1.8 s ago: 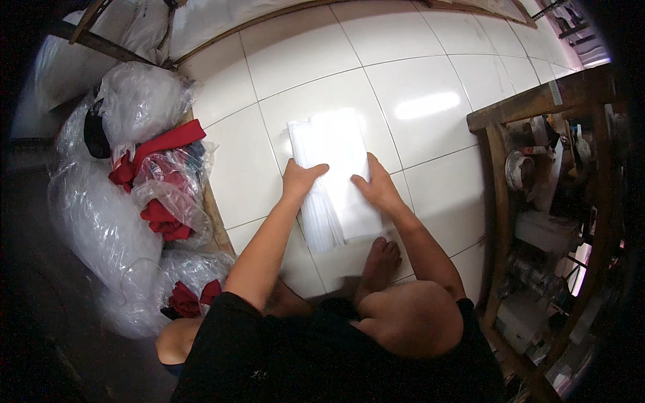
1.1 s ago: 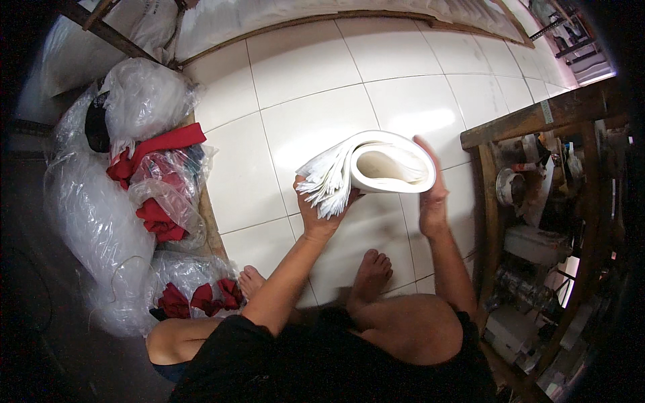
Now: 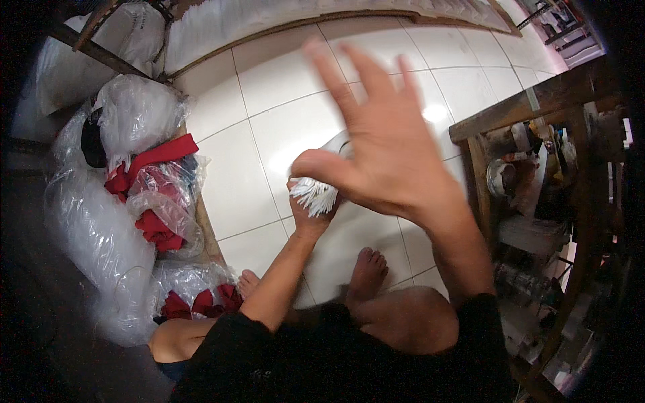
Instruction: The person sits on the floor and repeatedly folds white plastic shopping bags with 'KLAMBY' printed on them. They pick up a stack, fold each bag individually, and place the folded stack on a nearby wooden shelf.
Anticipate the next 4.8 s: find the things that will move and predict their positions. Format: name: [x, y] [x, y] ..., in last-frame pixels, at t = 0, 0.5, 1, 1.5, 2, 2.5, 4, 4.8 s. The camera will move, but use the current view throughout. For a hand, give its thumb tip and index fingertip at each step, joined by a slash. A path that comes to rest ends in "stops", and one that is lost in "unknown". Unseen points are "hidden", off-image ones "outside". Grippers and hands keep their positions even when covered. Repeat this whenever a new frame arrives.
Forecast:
thick stack of white KLAMBY plastic bags: [335, 149] [334, 149] [351, 174] [360, 168] [322, 184] [322, 181] [327, 186] [326, 186]
left hand: [340, 195]/[322, 178] [335, 196]/[323, 180] [332, 193]/[323, 173] [340, 204]/[330, 185] [284, 166]/[279, 165] [282, 169]/[272, 166] [266, 158]/[248, 156] [262, 161]/[242, 153]
right hand: [290, 170]/[309, 67] [293, 173]/[318, 64] [351, 213]/[375, 189] [358, 199]/[362, 186] [372, 192]/[375, 184] [322, 200]/[322, 199] [395, 203]/[405, 199] [384, 208]/[405, 187]

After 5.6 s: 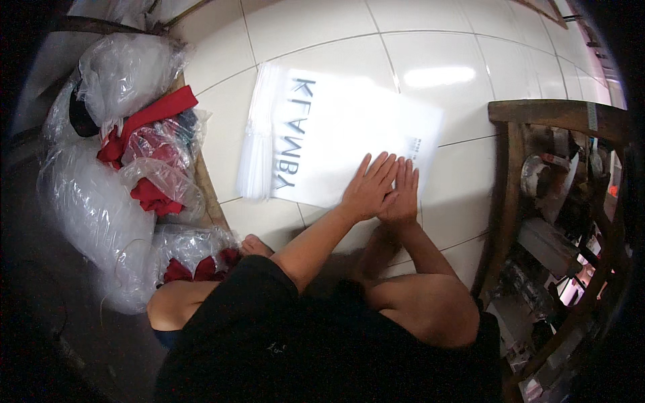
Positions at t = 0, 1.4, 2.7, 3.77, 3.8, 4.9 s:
thick stack of white KLAMBY plastic bags: [338, 136] [345, 143] [342, 140] [345, 127] [347, 120] [231, 43]
left hand: [394, 191]/[395, 159] [349, 118]/[330, 85] [286, 115]/[258, 100] [268, 108]/[255, 96] [265, 108]/[250, 95] [201, 113]/[198, 104]
right hand: [373, 188]/[389, 161] [379, 151]/[395, 112] [412, 149]/[414, 144] [416, 150]/[415, 148] [419, 152]/[418, 148] [477, 61]/outside

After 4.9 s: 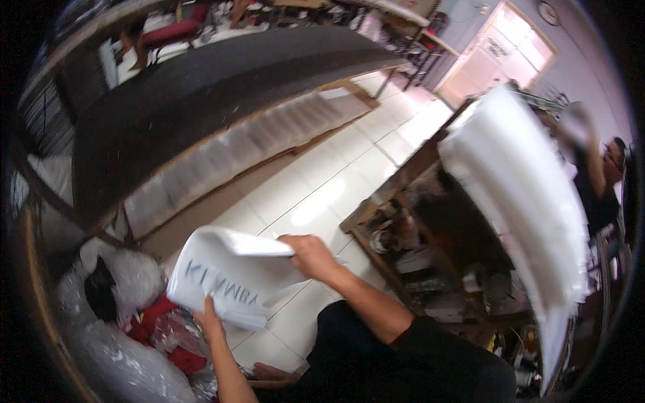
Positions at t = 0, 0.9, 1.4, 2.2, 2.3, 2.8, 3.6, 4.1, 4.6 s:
thick stack of white KLAMBY plastic bags: [224, 267] [546, 71] [523, 131] [494, 154] [491, 157] [482, 158] [480, 158] [466, 173] [491, 153]
left hand: [207, 298]/[198, 295] [542, 38]/[498, 41] [540, 116]/[529, 122] [509, 144]/[495, 153] [506, 145]/[492, 154] [499, 142]/[479, 153] [495, 142]/[478, 154] [538, 123]/[527, 107] [514, 152]/[504, 158]
right hand: [294, 255]/[279, 241] [567, 38]/[557, 35] [538, 97]/[536, 96] [507, 127]/[506, 128] [504, 129]/[502, 129] [497, 130]/[495, 127] [494, 132]/[493, 128] [496, 136]/[493, 132] [500, 129]/[502, 117]

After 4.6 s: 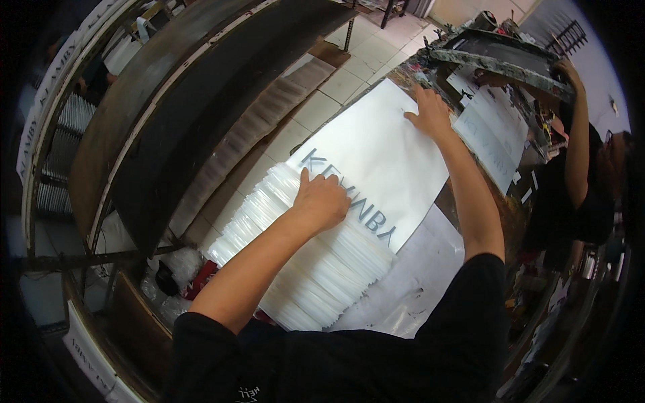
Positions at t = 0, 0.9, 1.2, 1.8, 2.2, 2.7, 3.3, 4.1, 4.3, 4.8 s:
thick stack of white KLAMBY plastic bags: [368, 166] [395, 154] stops
thin stack of white KLAMBY plastic bags: hidden hidden hidden outside outside outside outside outside outside [161, 50]
left hand: [344, 199]/[335, 203] [242, 244]/[241, 248] [225, 289]/[227, 291] [203, 297]/[205, 298] [163, 169]/[167, 170] [207, 54]/[207, 48] [231, 38]/[225, 22] outside outside [163, 57]/[166, 52]
right hand: [406, 117]/[414, 95] [401, 150]/[393, 129] [155, 197]/[153, 188] [196, 168]/[201, 157] [247, 67]/[249, 58] outside outside outside outside [181, 75]/[191, 72]

